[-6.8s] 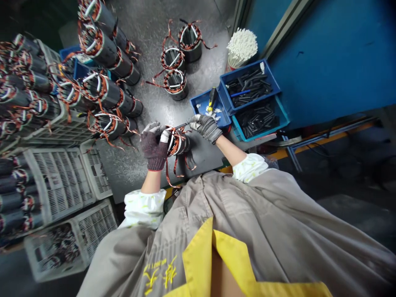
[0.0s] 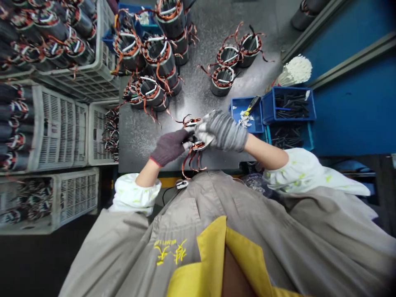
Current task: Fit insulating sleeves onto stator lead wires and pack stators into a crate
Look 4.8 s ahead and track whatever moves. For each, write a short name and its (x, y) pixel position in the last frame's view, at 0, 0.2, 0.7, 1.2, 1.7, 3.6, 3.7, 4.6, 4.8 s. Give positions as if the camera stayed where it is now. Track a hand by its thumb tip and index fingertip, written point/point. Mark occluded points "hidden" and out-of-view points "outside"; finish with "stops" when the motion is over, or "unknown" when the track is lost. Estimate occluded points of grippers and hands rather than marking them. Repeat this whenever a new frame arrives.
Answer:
left hand: (190, 141)/(189, 133) (184, 130)/(180, 125) (184, 135)/(177, 126) (182, 130)/(183, 124) (188, 124)/(191, 125) (187, 133)/(178, 125) unknown
right hand: (200, 130)/(200, 130) (192, 147)/(197, 138) (203, 136)/(198, 143) (193, 131)/(190, 126) (197, 134)/(194, 130) (184, 125)/(191, 126) (190, 114)/(193, 120) (188, 130)/(192, 127) (191, 131)/(192, 123)

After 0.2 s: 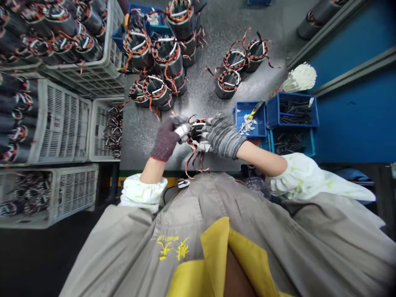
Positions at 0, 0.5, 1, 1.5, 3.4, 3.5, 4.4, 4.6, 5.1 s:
left hand: (189, 129)/(186, 124) (188, 134)/(182, 125) (187, 129)/(187, 124) (193, 123)/(196, 125) (191, 132)/(183, 124) unknown
right hand: (196, 146)/(201, 138) (208, 136)/(203, 143) (198, 130)/(195, 125) (201, 134)/(199, 130) (189, 124)/(196, 125) (197, 114)/(199, 120) (194, 129)/(197, 127) (196, 130)/(197, 123) (205, 101)/(206, 113)

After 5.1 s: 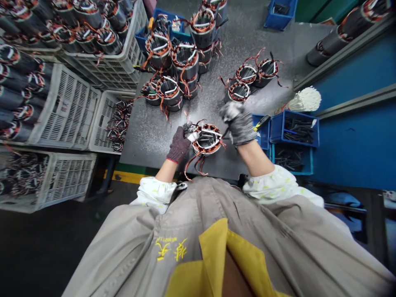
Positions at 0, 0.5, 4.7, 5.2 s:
copper-wound stator with lead wires: (207, 139) (205, 141) (169, 132) (169, 132)
left hand: (197, 134)/(191, 126) (196, 135)/(191, 127) (202, 149)/(207, 145) (200, 148)/(198, 144)
right hand: (216, 108)/(215, 119) (196, 124)/(199, 128) (216, 144)/(213, 145) (205, 151)/(206, 151)

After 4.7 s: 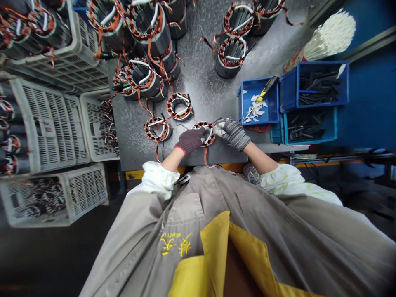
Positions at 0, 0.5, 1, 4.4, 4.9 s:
copper-wound stator with lead wires: (204, 134) (202, 134) (204, 135) (149, 141) (149, 141)
left hand: (200, 138)/(204, 132) (197, 139)/(195, 134) (192, 132)/(191, 123) (229, 106)/(227, 104) (252, 102)/(249, 99)
right hand: (214, 130)/(212, 130) (204, 140)/(205, 138) (210, 128)/(208, 135) unknown

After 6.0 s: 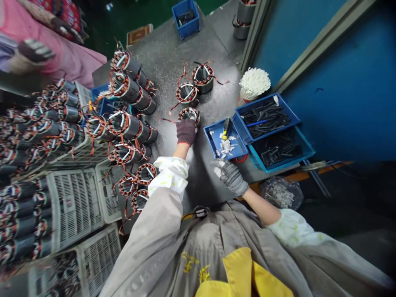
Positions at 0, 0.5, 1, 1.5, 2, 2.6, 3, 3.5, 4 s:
copper-wound stator with lead wires: (147, 174) (147, 174) (147, 174) (147, 174) (149, 178) (155, 174) (152, 177) (171, 195) (130, 168)
copper-wound stator with lead wires: (141, 200) (141, 200) (141, 200) (141, 200) (150, 201) (127, 186) (128, 186) (128, 186) hidden
copper-wound stator with lead wires: (189, 120) (182, 187) (181, 181) (174, 180) (174, 181) (174, 181) (177, 182) (191, 184) (189, 184)
copper-wound stator with lead wires: (187, 94) (187, 94) (189, 108) (190, 159) (196, 161) stops
copper-wound stator with lead wires: (204, 78) (204, 83) (204, 88) (185, 137) (180, 146) stops
left hand: (195, 129)/(192, 121) (191, 195)/(187, 188) (190, 186)/(187, 183) (182, 195)/(178, 182) (160, 206)/(157, 204) (136, 192)/(131, 190) (156, 186)/(155, 175) (175, 205)/(173, 200) (133, 182)/(132, 177)

